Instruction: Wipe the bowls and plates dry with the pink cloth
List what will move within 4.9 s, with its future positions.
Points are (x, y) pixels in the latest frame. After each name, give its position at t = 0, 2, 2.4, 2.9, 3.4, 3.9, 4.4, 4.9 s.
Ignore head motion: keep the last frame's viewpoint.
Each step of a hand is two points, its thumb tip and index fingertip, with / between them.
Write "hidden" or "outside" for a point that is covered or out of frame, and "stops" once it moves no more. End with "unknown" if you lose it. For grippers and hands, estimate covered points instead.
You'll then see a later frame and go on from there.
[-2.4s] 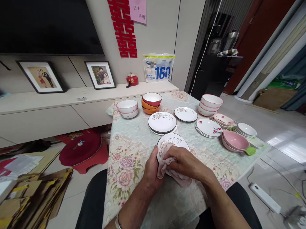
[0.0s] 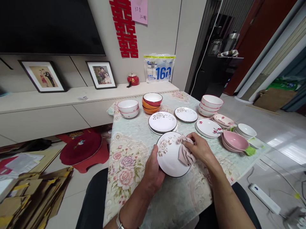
white floral plate with dark rim: (174, 154) (180, 164) (178, 163) (179, 162) (178, 158) (178, 157) (179, 159) (179, 164)
pink cloth: (186, 151) hidden (171, 148) (173, 144) (161, 154) (173, 146) (175, 145) (164, 156)
left hand: (159, 144)/(168, 141) (175, 156)/(173, 149) (177, 162)/(173, 146) (176, 163)/(174, 146) (175, 166)/(171, 148) (173, 161)/(172, 145) (173, 164)/(173, 145) (175, 170)/(175, 149)

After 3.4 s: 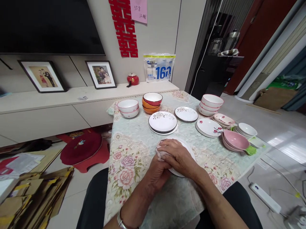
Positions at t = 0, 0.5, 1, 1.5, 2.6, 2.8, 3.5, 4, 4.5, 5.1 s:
pink cloth: (161, 154) (173, 145) (176, 145) (164, 156) (175, 147) (177, 145) (177, 146) (163, 157) (177, 146) (176, 148)
left hand: (176, 166)/(171, 147) (173, 160)/(172, 145) (174, 164)/(173, 144) (175, 170)/(175, 149) (174, 162)/(172, 145) (175, 159)/(169, 142) (173, 158)/(170, 143) (179, 169)/(176, 153) (175, 158)/(170, 142) (177, 161)/(173, 145)
right hand: (163, 154)/(157, 149) (176, 143)/(172, 140) (179, 140)/(176, 142) (167, 152)/(160, 151) (177, 141)/(174, 142) (180, 140)/(178, 141) (180, 140)/(177, 142) (164, 153)/(158, 153) (180, 141)/(178, 140) (178, 141)/(175, 142)

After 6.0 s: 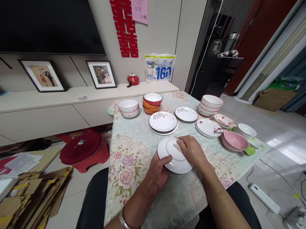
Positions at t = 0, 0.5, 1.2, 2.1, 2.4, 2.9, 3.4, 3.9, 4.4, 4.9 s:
white floral plate with dark rim: (175, 155) (180, 162) (178, 160) (180, 162) (180, 161) (181, 161) (182, 164) stops
pink cloth: (177, 146) (163, 155) (172, 150) (175, 147) (183, 145) (186, 146) (169, 152) (185, 145) (182, 147) (173, 150)
left hand: (175, 156)/(169, 142) (179, 167)/(175, 151) (178, 162)/(173, 146) (178, 164)/(175, 144) (179, 164)/(174, 144) (181, 165)/(175, 143) (182, 168)/(177, 147) (183, 168)/(177, 144) (183, 168)/(178, 145) (182, 169)/(178, 147)
right hand: (179, 140)/(177, 140) (164, 153)/(160, 152) (173, 144)/(169, 142) (179, 147)/(172, 141) (184, 143)/(181, 141) (188, 144)/(183, 143) (171, 150)/(165, 148) (186, 144)/(180, 139) (182, 146)/(176, 141) (176, 150)/(169, 146)

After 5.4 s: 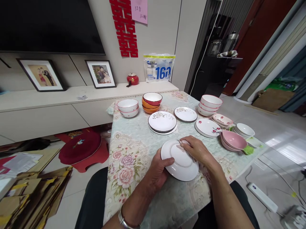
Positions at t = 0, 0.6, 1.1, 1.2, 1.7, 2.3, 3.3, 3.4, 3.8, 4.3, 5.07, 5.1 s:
pink cloth: (182, 146) (169, 151) (182, 144) (180, 143) (177, 146) (171, 149) (169, 150) (175, 147) (183, 145) (178, 149) (175, 148) (176, 148)
left hand: (177, 161)/(172, 144) (180, 166)/(175, 145) (180, 167)/(175, 144) (180, 167)/(176, 145) (179, 165)/(176, 146) (177, 165)/(173, 145) (181, 169)/(178, 152) (180, 167)/(177, 148) (178, 161)/(172, 144) (177, 166)/(175, 147) stops
right hand: (183, 144)/(180, 142) (170, 150)/(164, 148) (183, 140)/(180, 142) (180, 141)/(178, 142) (177, 143)/(174, 143) (172, 148)/(168, 145) (168, 149)/(165, 148) (175, 144)/(173, 145) (183, 143)/(181, 143) (177, 147)/(172, 145) (175, 144)/(172, 143) (177, 143)/(173, 143)

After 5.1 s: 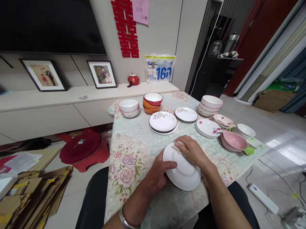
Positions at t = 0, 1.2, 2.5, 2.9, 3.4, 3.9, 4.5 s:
pink cloth: (177, 148) (183, 145) (173, 150) (182, 146) (184, 147) (168, 153) (185, 144)
right hand: (177, 143)/(174, 143) (183, 140)/(181, 142) (173, 149)/(169, 145) (182, 144)/(178, 142) (184, 143)/(179, 143) (170, 149)/(165, 149) (185, 140)/(182, 140)

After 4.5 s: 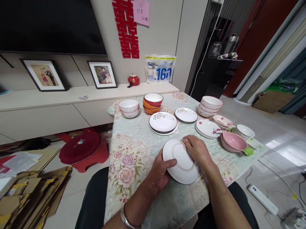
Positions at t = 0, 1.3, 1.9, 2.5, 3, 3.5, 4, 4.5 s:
white floral plate with dark rim: (181, 162) (181, 165) stops
pink cloth: (185, 144) (179, 146) (173, 147) (178, 144) (184, 146) (170, 149) (184, 145) (177, 149)
left hand: (179, 161)/(174, 145) (177, 165)/(174, 147) (180, 166)/(178, 148) (179, 168)/(178, 148) (178, 164)/(176, 147) (180, 166)/(177, 149) (179, 163)/(175, 146) (178, 165)/(175, 147)
right hand: (185, 140)/(182, 141) (180, 146)/(175, 144) (175, 146)/(170, 144) (179, 143)/(175, 141) (184, 143)/(181, 143) (172, 148)/(168, 147) (185, 141)/(182, 142) (176, 148)/(172, 147)

